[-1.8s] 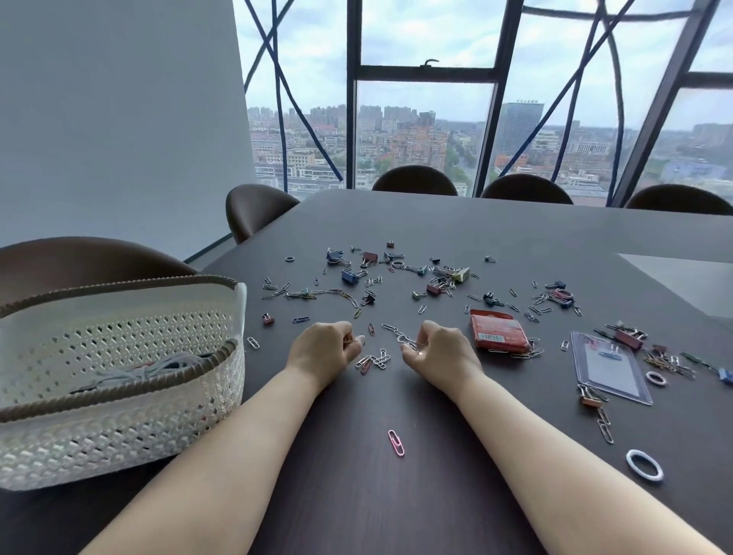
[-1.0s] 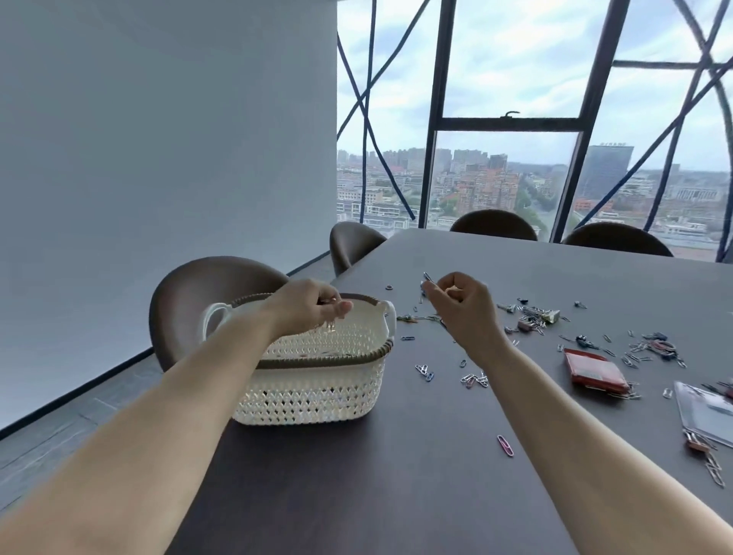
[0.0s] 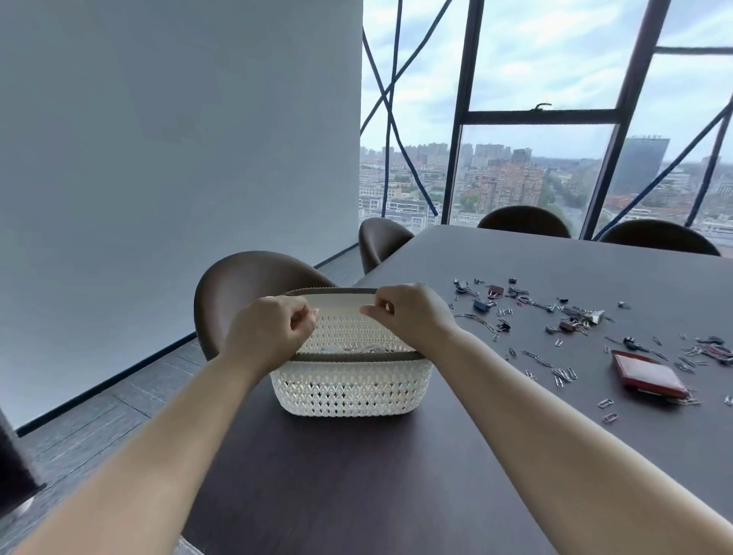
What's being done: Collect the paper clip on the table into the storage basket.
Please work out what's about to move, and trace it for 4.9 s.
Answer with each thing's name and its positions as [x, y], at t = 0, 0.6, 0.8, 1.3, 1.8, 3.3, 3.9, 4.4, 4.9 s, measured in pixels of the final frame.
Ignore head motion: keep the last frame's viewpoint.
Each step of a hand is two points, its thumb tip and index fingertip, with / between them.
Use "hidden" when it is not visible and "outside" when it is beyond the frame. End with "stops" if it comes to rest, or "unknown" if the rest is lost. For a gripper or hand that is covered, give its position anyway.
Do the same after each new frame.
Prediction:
small red box: [649, 375] [649, 375] [649, 375] [649, 375] [649, 375] [662, 389] [664, 390] [667, 361] [543, 302]
clear plastic card holder: outside outside outside outside outside outside outside outside [648, 327]
left hand: [317, 309]/[303, 330] [425, 318]/[410, 324] [517, 399]/[510, 380] [636, 464]/[601, 402] [687, 426]/[663, 366] [695, 413]/[655, 371] [697, 417]/[656, 372] [704, 393]/[661, 344] [577, 326]/[535, 290]
right hand: [361, 301]/[385, 315] [516, 316]/[511, 326] [585, 423]/[587, 398] outside outside outside outside outside [638, 344]/[675, 307]

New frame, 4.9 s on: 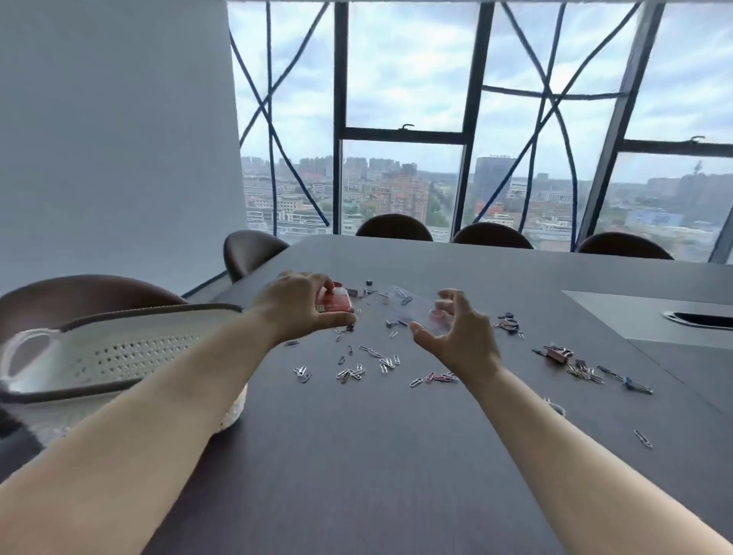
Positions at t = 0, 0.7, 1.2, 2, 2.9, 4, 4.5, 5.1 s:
small red box: [333, 300] [120, 377] hidden hidden hidden hidden hidden hidden
clear plastic card holder: [417, 311] [189, 321] [86, 373] stops
bunch of binder clips and paper clips: [558, 355] [558, 355] [558, 355] [558, 355] [561, 358] [491, 391] [478, 378] [477, 378]
left hand: [357, 319]/[333, 290] [126, 357]/[103, 344] [25, 348]/[38, 343] [387, 411]/[386, 386] [483, 378]/[471, 346] [443, 363]/[442, 356] [428, 372]/[416, 344] [442, 369]/[428, 363]
right hand: [409, 327]/[437, 292] [218, 341]/[251, 297] [146, 346]/[169, 312] [486, 422]/[499, 397] [557, 368]/[602, 362] [474, 398]/[477, 364] [467, 372]/[474, 366] [468, 370]/[481, 368]

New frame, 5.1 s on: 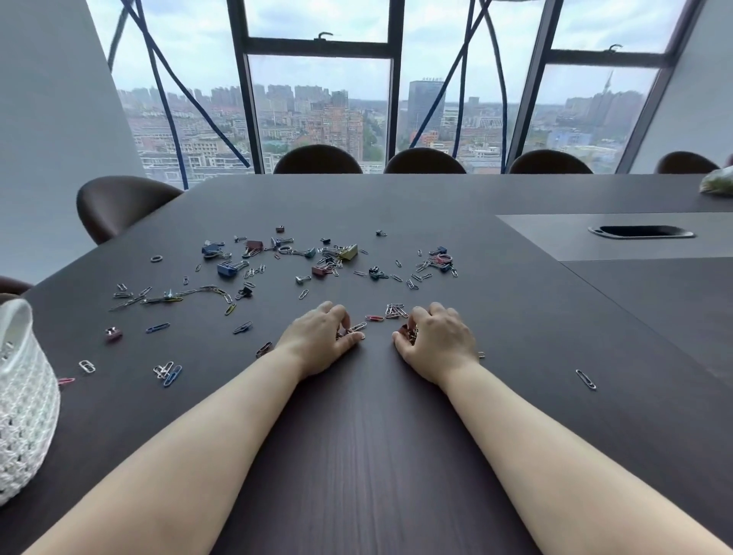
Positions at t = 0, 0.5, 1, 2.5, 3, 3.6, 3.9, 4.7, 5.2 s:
bunch of binder clips and paper clips: [408, 333] [409, 335] [410, 336] [402, 330] [106, 262] outside outside hidden hidden
handful of mixed paper clips: [345, 331] hidden hidden hidden hidden outside outside hidden hidden
left hand: [363, 332]/[346, 326] [363, 330]/[342, 333] [358, 331]/[344, 334] [344, 325]/[325, 336] outside outside outside outside [249, 380]/[211, 342]
right hand: [394, 329]/[411, 322] [399, 333]/[412, 324] [395, 338]/[411, 311] [386, 336]/[408, 342] [52, 271]/[89, 293] outside outside [169, 338]/[181, 341] [370, 382]/[420, 337]

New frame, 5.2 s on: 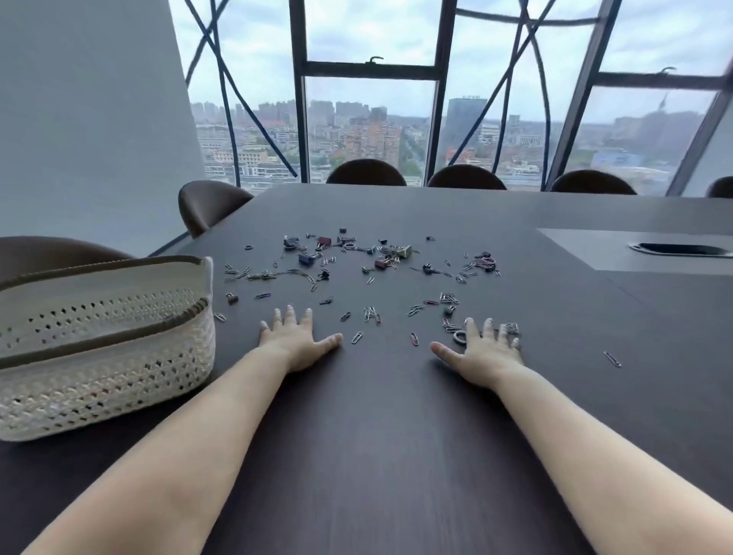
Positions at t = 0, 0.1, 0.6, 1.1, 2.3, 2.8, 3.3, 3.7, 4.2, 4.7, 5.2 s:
handful of colored clips: hidden hidden hidden hidden hidden [337, 285] [329, 262] [337, 272] hidden hidden hidden
handful of paper clips and small binder clips: hidden hidden [370, 313] [369, 315] [374, 311] [386, 304] [373, 270] [381, 275] [376, 271] [392, 277] [297, 227]
left hand: [339, 335]/[307, 308] [353, 335]/[330, 304] [287, 309]/[245, 291] [288, 306]/[253, 284] [333, 294]/[325, 281] [359, 303]/[337, 267] [354, 275]/[334, 258] [349, 274]/[343, 274] [348, 272]/[337, 270] [348, 268]/[333, 272] [171, 242]/[148, 264]
right hand: [432, 344]/[471, 317] [410, 339]/[443, 309] [351, 336]/[372, 298] [349, 320]/[367, 290] [358, 306]/[378, 281] [372, 303]/[392, 269] [359, 274]/[365, 260] [366, 273]/[375, 273] [372, 266]/[384, 269] [374, 269]/[391, 286] [266, 214]/[288, 248]

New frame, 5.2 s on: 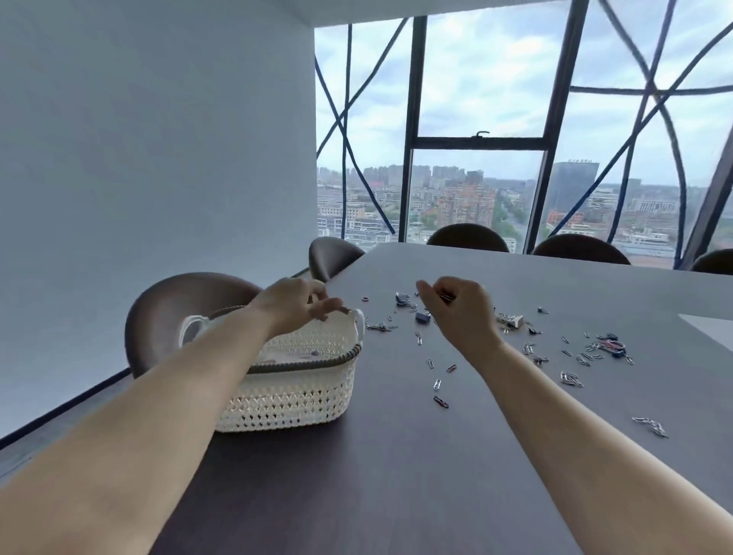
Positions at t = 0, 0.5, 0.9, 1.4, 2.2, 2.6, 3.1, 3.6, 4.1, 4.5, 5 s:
handful of paper clips and small binder clips: [444, 296] [347, 290] [302, 348] hidden hidden hidden hidden hidden hidden hidden hidden
left hand: [349, 298]/[325, 312] [285, 313]/[274, 325] [252, 321]/[242, 326] [250, 331]/[239, 336] [377, 476]/[372, 418] [405, 432]/[387, 393] [485, 425]/[462, 384] [522, 417]/[490, 366] [520, 411]/[490, 365] [497, 392]/[460, 349] [501, 376]/[480, 332]
right hand: [419, 283]/[436, 313] [325, 280]/[343, 307] [282, 315]/[290, 325] [309, 321]/[306, 309] [450, 418]/[447, 401] [502, 446]/[505, 421] [660, 459]/[722, 449] [600, 422]/[632, 402] [541, 389]/[548, 368] [511, 390]/[541, 357] [498, 355]/[505, 335]

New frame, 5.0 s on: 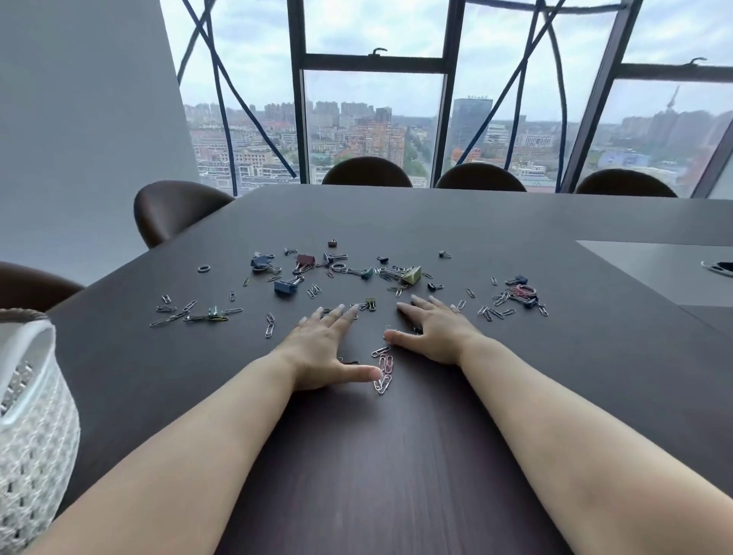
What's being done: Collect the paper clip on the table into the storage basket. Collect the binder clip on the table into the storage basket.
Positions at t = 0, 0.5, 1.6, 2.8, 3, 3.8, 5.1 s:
bunch of pink and silver paper clips: [384, 372] [385, 368] [396, 359] hidden hidden hidden hidden
bunch of dark binder clips and paper clips: [417, 330] [438, 363] [430, 354] hidden hidden hidden hidden
left hand: [383, 378]/[359, 303] [385, 363]/[378, 321] [396, 350]/[372, 356] outside outside outside [373, 348]/[354, 314]
right hand: [384, 335]/[396, 300] [417, 371]/[412, 331] [419, 343]/[441, 354] outside outside [28, 333]/[38, 301] [408, 339]/[427, 311]

